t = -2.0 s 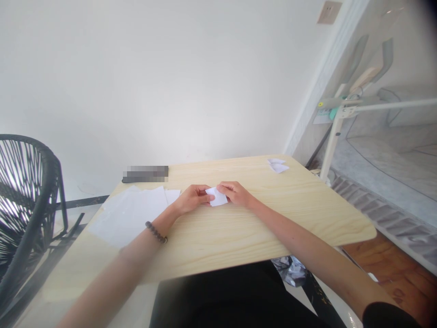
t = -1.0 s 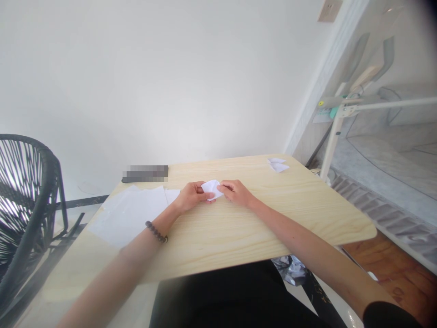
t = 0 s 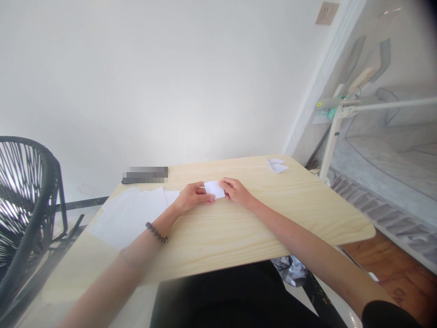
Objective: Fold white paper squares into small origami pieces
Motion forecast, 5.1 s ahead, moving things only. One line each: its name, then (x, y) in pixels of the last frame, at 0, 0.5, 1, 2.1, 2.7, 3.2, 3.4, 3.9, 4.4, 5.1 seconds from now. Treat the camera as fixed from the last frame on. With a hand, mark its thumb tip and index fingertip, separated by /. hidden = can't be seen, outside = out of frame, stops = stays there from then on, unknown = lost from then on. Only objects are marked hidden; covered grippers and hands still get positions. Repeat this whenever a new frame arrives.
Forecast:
left hand: (215, 198)/(214, 192) (214, 195)/(214, 191) (209, 188)/(209, 186) (212, 197)/(215, 191) (214, 197)/(214, 190) (209, 187)/(212, 182) (208, 187)/(209, 182) (211, 189)/(212, 187) (209, 185)/(211, 180) (211, 189)/(214, 186)
right hand: (221, 183)/(224, 192) (222, 182)/(224, 191) (220, 187)/(227, 194) (221, 195)/(219, 188) (221, 187)/(220, 190) (222, 183)/(218, 182) (221, 185)/(216, 182) (221, 186)/(219, 187) (220, 184)/(219, 186) (218, 189)/(219, 185)

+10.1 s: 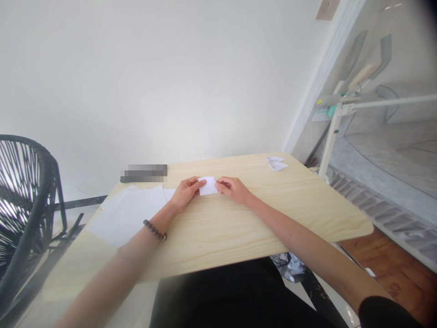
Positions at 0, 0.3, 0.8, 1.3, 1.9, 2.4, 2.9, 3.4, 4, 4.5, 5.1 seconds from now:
left hand: (206, 183)/(209, 185) (210, 187)/(211, 186) (208, 187)/(207, 182) (210, 188)/(211, 185) (210, 187)/(210, 190) (208, 186)/(210, 185) (206, 190)/(209, 191) (208, 192)/(209, 193) (206, 185)/(209, 183) (207, 187)/(207, 184) (209, 186)/(207, 187)
right hand: (218, 185)/(218, 189) (218, 188)/(218, 191) (217, 189)/(218, 194) (219, 184)/(223, 191) (219, 186)/(220, 189) (220, 186)/(218, 180) (222, 188)/(217, 190) (220, 189)/(218, 192) (220, 183)/(218, 183) (220, 182)/(217, 183) (220, 182)/(221, 184)

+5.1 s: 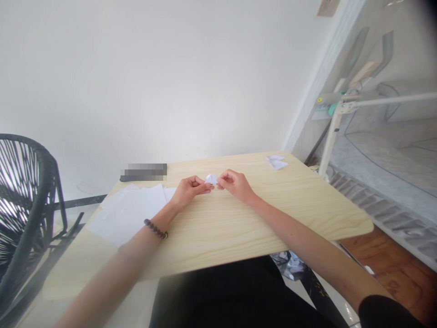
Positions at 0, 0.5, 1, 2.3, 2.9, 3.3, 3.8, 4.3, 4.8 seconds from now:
left hand: (209, 185)/(207, 186) (210, 182)/(207, 184) (209, 180)/(204, 176) (209, 190)/(213, 186) stops
right hand: (220, 181)/(221, 182) (220, 178)/(221, 180) (219, 177)/(222, 175) (217, 187)/(211, 186) (218, 188)/(213, 186) stops

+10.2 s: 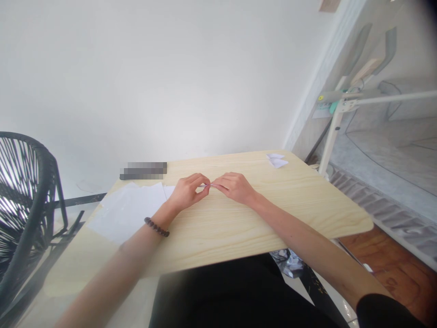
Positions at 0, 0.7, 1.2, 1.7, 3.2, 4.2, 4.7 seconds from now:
right hand: (216, 187)/(213, 187) (216, 188)/(213, 187) (216, 188)/(213, 187) (217, 185)/(215, 185) (218, 184)/(218, 184) (218, 183)/(221, 184) (218, 185)/(216, 181)

